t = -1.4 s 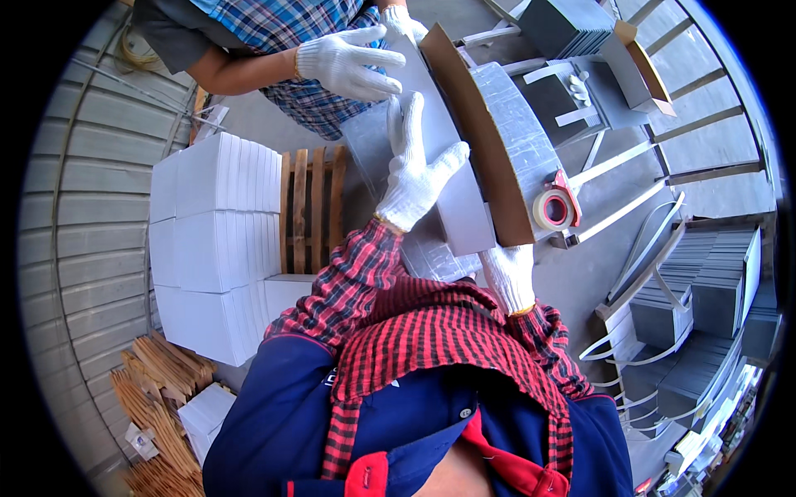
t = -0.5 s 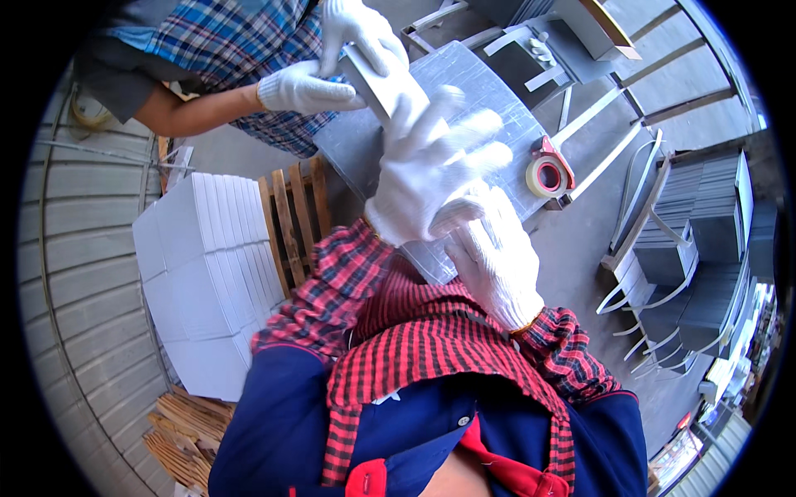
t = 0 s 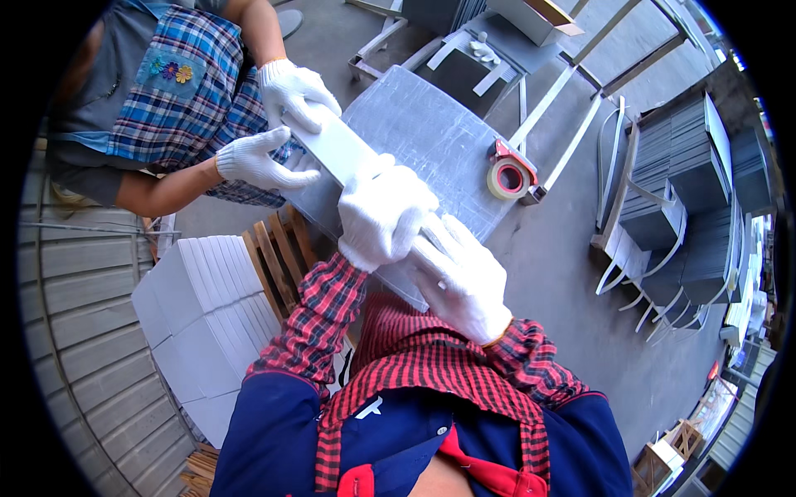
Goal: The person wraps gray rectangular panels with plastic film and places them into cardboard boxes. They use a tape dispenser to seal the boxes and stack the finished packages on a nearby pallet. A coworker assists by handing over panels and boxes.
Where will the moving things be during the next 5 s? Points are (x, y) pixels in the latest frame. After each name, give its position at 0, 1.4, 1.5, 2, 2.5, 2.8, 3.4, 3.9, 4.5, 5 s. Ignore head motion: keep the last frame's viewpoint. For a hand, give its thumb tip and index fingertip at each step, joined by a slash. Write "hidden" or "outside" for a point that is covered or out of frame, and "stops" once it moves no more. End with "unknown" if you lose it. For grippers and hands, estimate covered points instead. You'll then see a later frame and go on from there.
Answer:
flat white cardboard box: (367, 180) (362, 230) (347, 217) stops
red tape dispenser: (511, 174) (537, 272) (530, 273) (526, 268) (523, 269) (505, 271) (446, 266) (373, 266) (352, 248) (350, 272)
left hand: (428, 208)/(429, 203) (424, 216)/(446, 190) (455, 218)/(484, 196) (461, 244)/(483, 208) (454, 256)/(491, 213) (457, 189)/(476, 227) (390, 189)/(402, 169) (263, 114)/(268, 104) (298, 133)/(306, 111) (285, 210)/(287, 198)
right hand: (418, 277)/(416, 235) (541, 305)/(568, 237) (537, 310)/(567, 237) (527, 301)/(562, 230) (530, 302)/(557, 236) (508, 303)/(538, 240) (456, 307)/(463, 249) (383, 296)/(374, 243) (362, 287)/(344, 242) (371, 324)/(367, 286)

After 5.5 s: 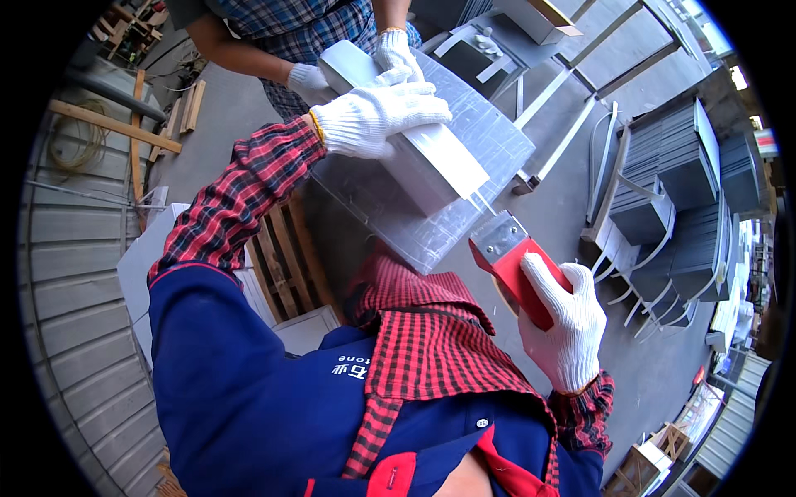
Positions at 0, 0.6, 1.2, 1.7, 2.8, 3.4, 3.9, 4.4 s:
flat white cardboard box: (404, 139) (410, 145) (404, 129) (410, 131) (418, 115) (385, 124) (383, 139) (338, 200)
red tape dispenser: (516, 263) (530, 282) (491, 257) (501, 293) (487, 153) (480, 146) (491, 133) (491, 133)
left hand: (399, 136)/(448, 115) (402, 141)/(446, 121) (478, 204)/(486, 168) (462, 194)/(470, 177) (483, 182)/(480, 171) (457, 166)/(411, 120) (433, 183)/(363, 152) (336, 242)/(317, 251)
right hand: (532, 304)/(534, 261) (541, 319)/(546, 279) (508, 290)/(506, 254) (507, 301)/(507, 295) (492, 158)/(489, 141) (490, 144)/(485, 128) (461, 151)/(459, 130) (396, 157)/(402, 165)

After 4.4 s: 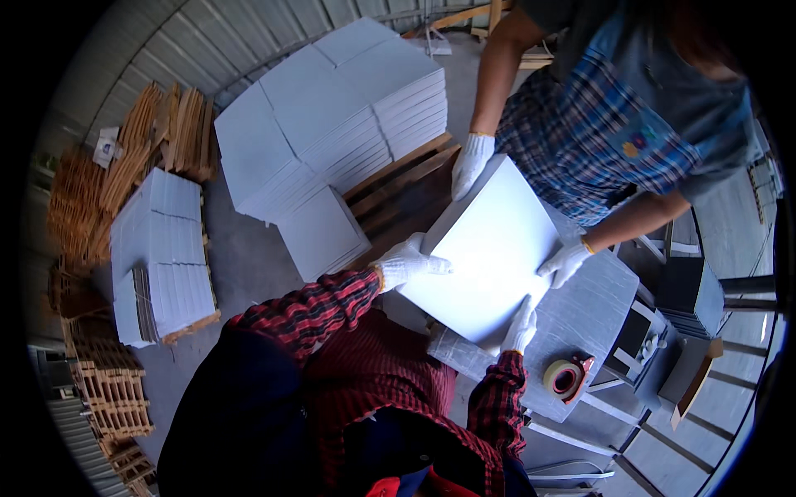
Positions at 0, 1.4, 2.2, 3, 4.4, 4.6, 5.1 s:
flat white cardboard box: (483, 252) (362, 236) (391, 207) (384, 208) stops
left hand: (446, 269)/(430, 245) (348, 245)/(349, 249) (382, 205)/(377, 202) (373, 206)/(364, 200) (346, 235)/(349, 221) (345, 237)/(348, 223) (347, 230)/(351, 218)
right hand: (532, 298)/(525, 302) (432, 278)/(424, 282) (439, 244)/(434, 248) (411, 243)/(411, 248) (399, 242)/(405, 252) (392, 239)/(399, 251) (386, 251)/(395, 256)

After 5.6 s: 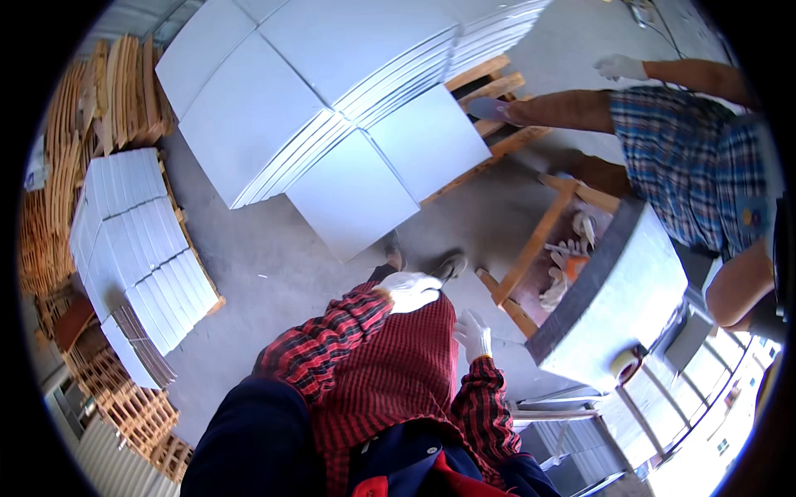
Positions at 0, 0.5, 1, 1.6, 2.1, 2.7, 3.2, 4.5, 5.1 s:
left hand: (435, 294)/(435, 285) (428, 330)/(422, 318) (510, 411)/(509, 396) (554, 356)/(551, 344) (547, 335)/(538, 325) (539, 305)/(531, 292) (559, 314)/(553, 306) (572, 358)/(569, 345) (557, 385)/(544, 380)
right hand: (461, 322)/(461, 316) (462, 381)/(465, 368) (459, 446)/(455, 441) (474, 432)/(469, 424) (518, 424)/(511, 417) (540, 423)/(534, 419) (534, 434)/(527, 430) (641, 396)/(631, 391) (666, 356)/(652, 347)

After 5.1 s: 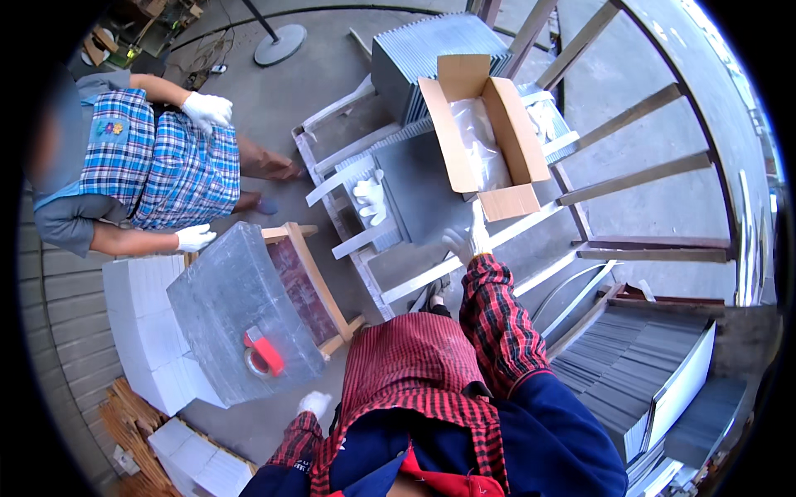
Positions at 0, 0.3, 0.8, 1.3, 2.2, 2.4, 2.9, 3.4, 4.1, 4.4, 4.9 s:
open cardboard box with brown interior: (483, 137) (497, 127) (551, 114) (544, 128) stops
gray rectangular panel: (349, 219) (349, 219) (349, 219) (349, 219) (349, 219) (349, 219) (349, 219) (357, 212) (364, 199) (363, 197) (348, 295)
left hand: (330, 399)/(323, 400) (347, 352)/(343, 354) (386, 338)/(381, 339) (385, 341)/(379, 344) (331, 353)/(326, 353) (330, 352)/(326, 351) (331, 353)/(327, 353) (331, 353)/(327, 353) (334, 356)/(330, 350) (332, 354)/(329, 347) (336, 349)/(328, 332)
right hand: (480, 204)/(470, 217) (506, 188)/(494, 187) (580, 169)/(568, 165) (510, 251)/(500, 255) (339, 231)/(340, 220) (361, 247)/(361, 239) (358, 223)/(363, 202) (362, 210)/(378, 199) (349, 221)/(358, 207) (350, 224)/(363, 220) (359, 294)/(368, 294)

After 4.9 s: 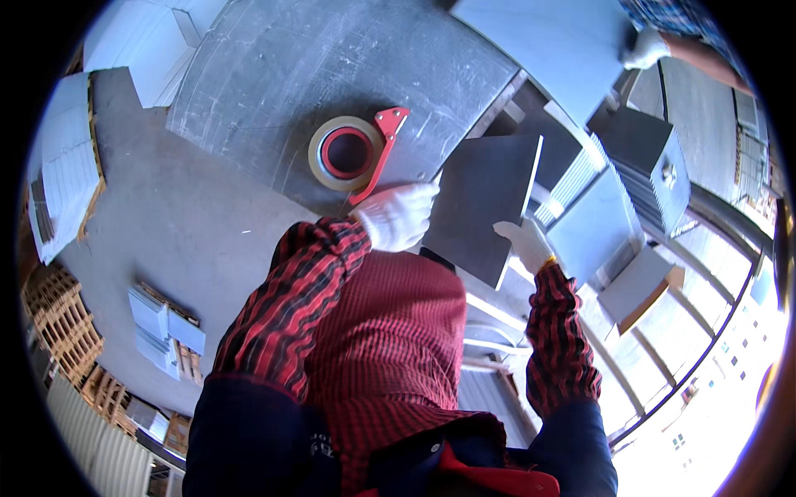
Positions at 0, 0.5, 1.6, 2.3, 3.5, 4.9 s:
gray rectangular panel: (483, 205) (447, 288) (399, 399) (293, 304) (261, 254) (272, 279)
left hand: (419, 233)/(431, 209) (416, 235)/(415, 232) (259, 201)/(262, 186) (208, 261)/(230, 250) (133, 241)/(172, 201) (114, 234)/(137, 266)
right hand: (499, 224)/(494, 227) (448, 312)/(438, 314) (400, 420)/(392, 417) (347, 364)/(346, 339) (198, 379)/(169, 331) (322, 264)/(312, 227)

